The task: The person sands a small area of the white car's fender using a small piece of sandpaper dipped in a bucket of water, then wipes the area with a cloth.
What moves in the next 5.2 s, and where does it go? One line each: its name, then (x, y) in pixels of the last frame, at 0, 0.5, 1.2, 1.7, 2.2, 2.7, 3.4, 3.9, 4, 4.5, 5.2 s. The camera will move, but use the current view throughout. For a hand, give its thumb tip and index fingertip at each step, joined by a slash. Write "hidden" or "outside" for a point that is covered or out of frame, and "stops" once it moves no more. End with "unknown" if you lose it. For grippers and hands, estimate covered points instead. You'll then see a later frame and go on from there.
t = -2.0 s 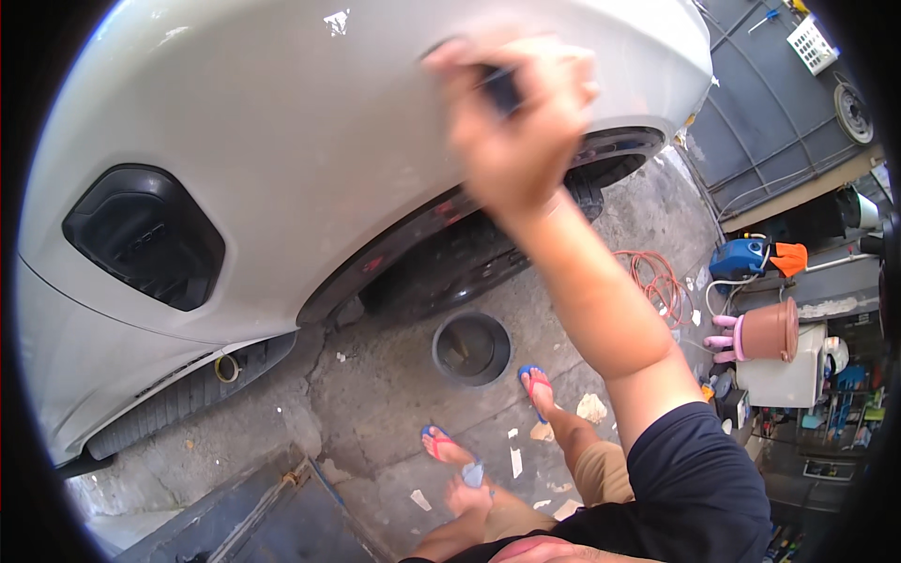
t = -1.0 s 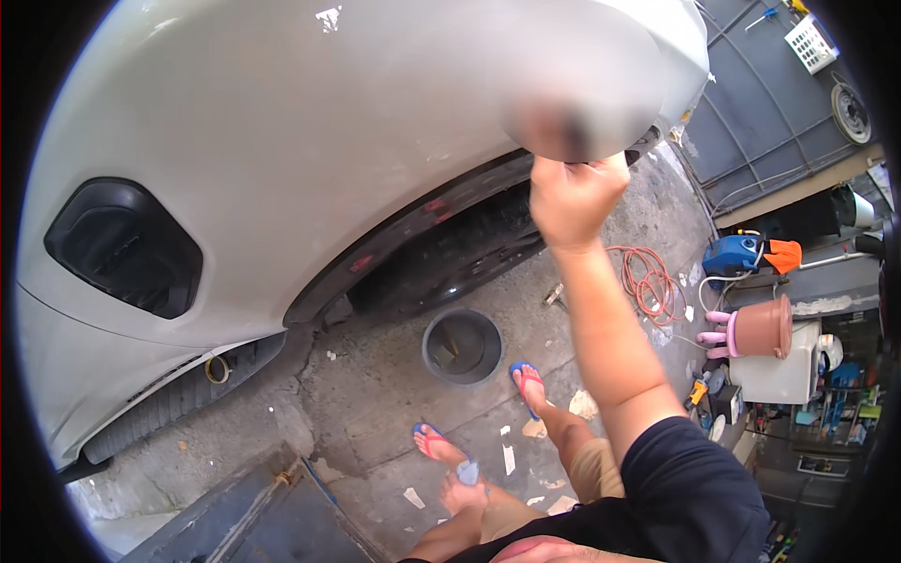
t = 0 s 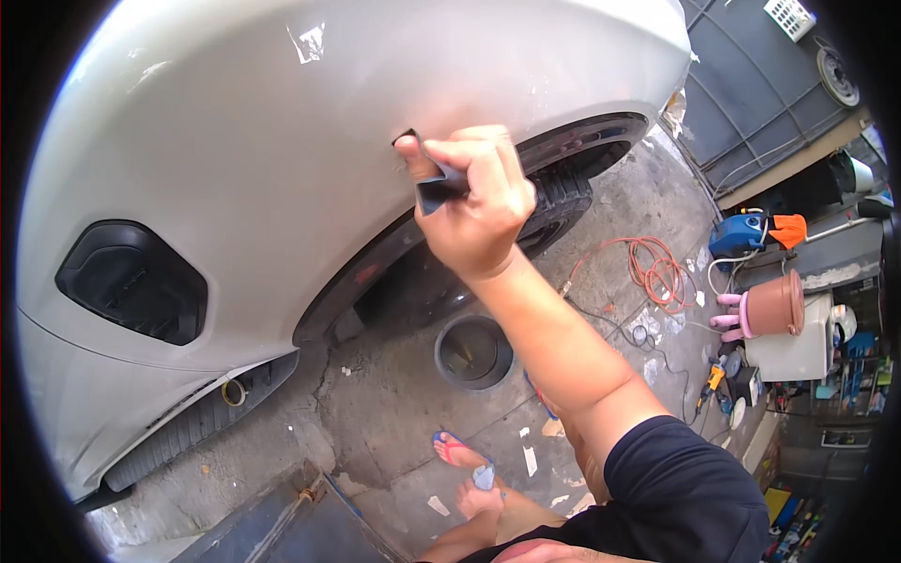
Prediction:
small dark sandpaper piece: (438, 183) (507, 117) (541, 53) (429, 129) (440, 168) (552, 104) (643, 353) (676, 317) (665, 332) (679, 328) (677, 321)
grey wiping cloth: (483, 477) (478, 470) (463, 467) (461, 470) (459, 466) (461, 470) (266, 165) (405, 133) (318, 255) (663, 207) (580, 105)
left hand: (494, 481)/(477, 482) (488, 482)/(468, 481) (474, 475)/(455, 476) (471, 475)/(452, 475) (468, 474)/(447, 472) (472, 476)/(452, 476) (385, 192)/(253, 166) (467, 179)/(396, 128) (359, 205)/(242, 234) (640, 213)/(634, 179) (613, 104)/(574, 41)
right hand: (450, 104)/(474, 122) (444, 92)/(472, 115) (465, 49)/(466, 42) (470, 61)/(493, 89) (433, 112)/(448, 138) (483, 95)/(496, 105) (631, 352)/(644, 354) (665, 312)/(671, 320) (655, 329)/(663, 335) (670, 325)/(678, 334) (668, 316)/(674, 326)

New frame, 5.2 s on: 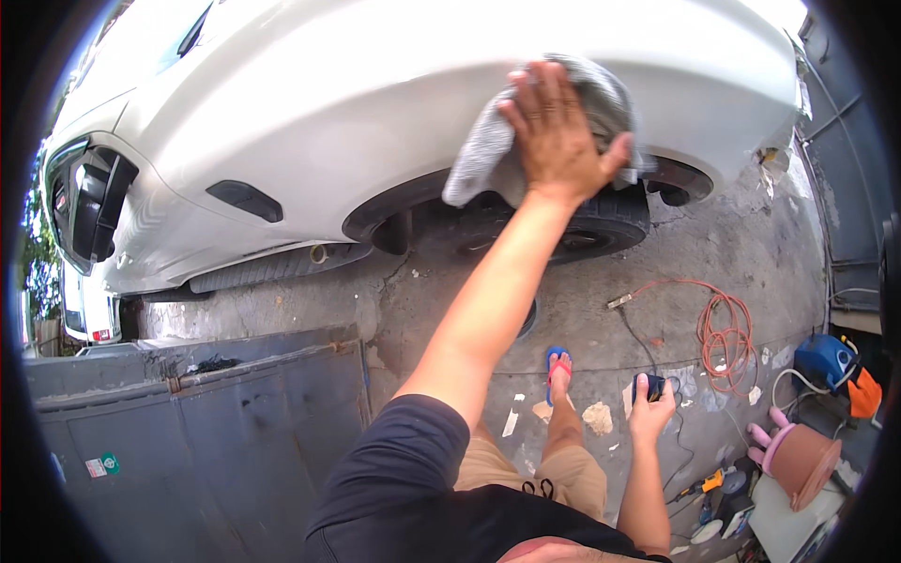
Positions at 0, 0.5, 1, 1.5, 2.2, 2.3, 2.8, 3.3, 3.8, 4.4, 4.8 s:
small dark sandpaper piece: (652, 387) (625, 362) (556, 302) (541, 283) (536, 277) (539, 280) (537, 298) hidden hidden (528, 302) (524, 293)
grey wiping cloth: (546, 129) (291, 209) (575, 126) (277, 226) (421, 261) (380, 280) hidden hidden hidden (453, 387) (488, 379)
left hand: (618, 132)/(532, 69) (300, 185)/(259, 201) (624, 158)/(626, 116) (274, 239)/(261, 226) (554, 120)/(547, 77) (432, 109)/(400, 75) (463, 332)/(464, 314) (544, 324)/(549, 308) (561, 337)/(566, 321) (523, 354)/(521, 345) (524, 352)/(519, 343)
right hand: (645, 376)/(649, 390) (619, 353)/(624, 366) (547, 301)/(560, 307) (528, 286)/(540, 283) (528, 279)/(540, 277) (530, 283)/(543, 280) (530, 304)/(540, 297) (519, 310)/(515, 299) (529, 308)/(517, 293) (530, 303)/(531, 302) (531, 304)/(529, 297)

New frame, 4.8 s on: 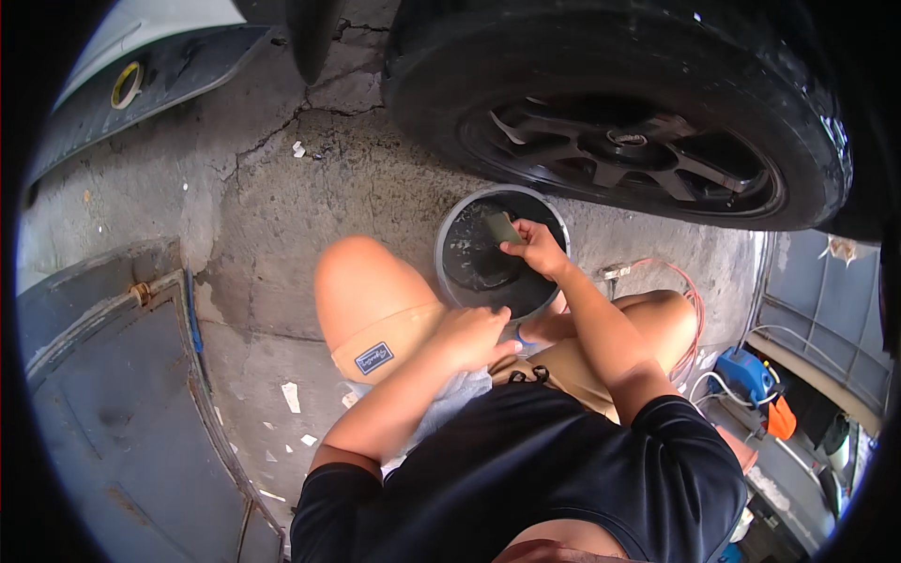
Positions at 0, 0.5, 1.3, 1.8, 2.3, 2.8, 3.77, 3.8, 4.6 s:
small dark sandpaper piece: (500, 228) (478, 221) (478, 221) (478, 221) hidden hidden (495, 251) stops
grey wiping cloth: (450, 398) (414, 406) (459, 407) (465, 390) (480, 397) (487, 388) stops
left hand: (520, 348)/(500, 325) (527, 359)/(508, 342) (525, 363)/(507, 347) (530, 352)/(513, 333) (530, 336)/(511, 329) (488, 332)/(476, 305) (495, 277)/(476, 256) (496, 271)/(477, 250) (487, 261)/(474, 250)
right hand: (505, 247)/(500, 234) (524, 268)/(506, 256) (471, 264)/(469, 249) (493, 273)/(490, 239) (495, 272)/(495, 263) (516, 264)/(528, 269) (510, 239)/(508, 235) (514, 239)/(512, 234) (508, 233)/(495, 225)

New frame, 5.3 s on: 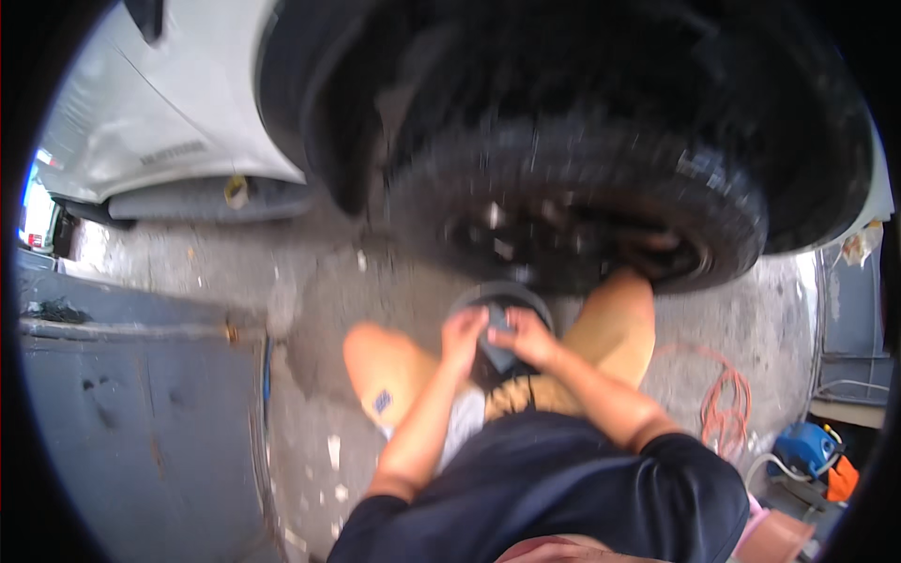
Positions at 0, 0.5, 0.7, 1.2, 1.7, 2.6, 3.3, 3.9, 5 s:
grey wiping cloth: (463, 422) (444, 421) (443, 413) (471, 407) (468, 401) (484, 397) (486, 394) (497, 391) (502, 397)
left hand: (487, 316)/(486, 314) (478, 404)/(469, 388) (515, 383)/(504, 370) (525, 376)/(515, 366) (520, 374)/(512, 367) (523, 377)/(516, 369) (526, 372)/(519, 366) (533, 380)/(523, 373) (535, 381)/(524, 374)
right hand: (490, 335)/(490, 329) (490, 328)/(489, 317) (492, 315)/(494, 300) unknown

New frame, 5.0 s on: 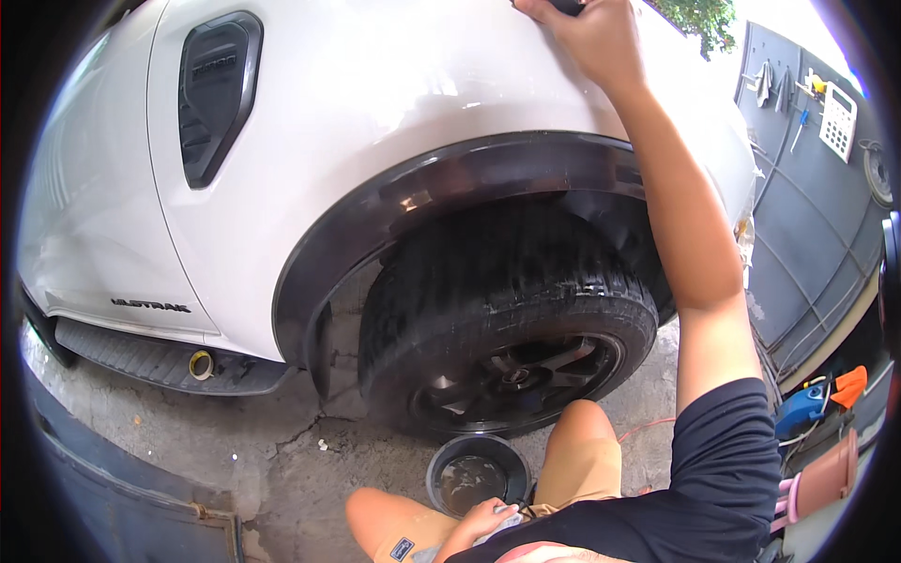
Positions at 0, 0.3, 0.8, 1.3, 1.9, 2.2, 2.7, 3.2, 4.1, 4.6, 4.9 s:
small dark sandpaper piece: (563, 6) (556, 5) outside outside (497, 8) (483, 32) (559, 32) (576, 54) (526, 2) (548, 57) (520, 33)
left hand: (520, 506)/(507, 508) (519, 507)/(505, 509) (519, 504)/(506, 506) (511, 506)/(498, 508) (505, 506)/(497, 508) stops
right hand: (526, 13)/(548, 13) (533, 8)/(556, 15) outside/(492, 6) outside/(502, 12) (471, 27)/(506, 38) (483, 34)/(515, 50) (518, 54)/(549, 78) (530, 58)/(557, 75) (495, 27)/(534, 44) (500, 49)/(531, 57) (476, 32)/(516, 48)

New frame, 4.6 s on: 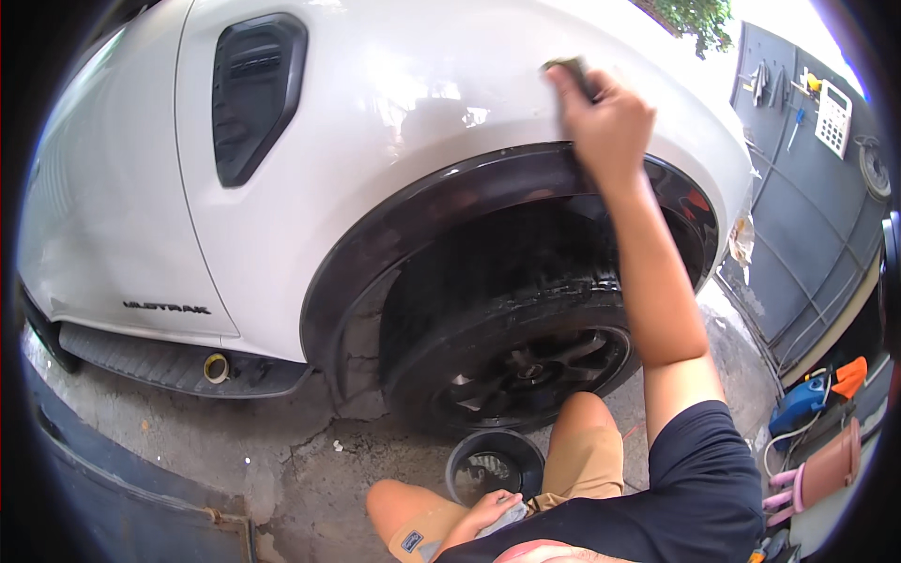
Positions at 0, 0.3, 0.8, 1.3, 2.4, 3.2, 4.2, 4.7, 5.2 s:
small dark sandpaper piece: (574, 76) (549, 52) (483, 58) (562, 24) (487, 22) (501, 90) (543, 337) (536, 433) (524, 440)
grey wiping cloth: (505, 519) (505, 517) (507, 518) (508, 515) (496, 513) (490, 515) (412, 476) (463, 44) (617, 162)
left hand: (518, 498)/(516, 503) (520, 499)/(516, 504) (522, 496)/(517, 501) (523, 494)/(517, 499) (510, 495)/(511, 502) (508, 495)/(509, 500) (395, 469)/(392, 457) (480, 66)/(457, 43) (592, 173)/(602, 140)
right hand: (533, 67)/(558, 75) (511, 50)/(544, 65) (485, 52)/(510, 51) (526, 33)/(552, 49) (492, 21)/(512, 24) (516, 65)/(533, 73) (516, 330)/(539, 325) (522, 438)/(537, 436) (519, 447)/(529, 441)

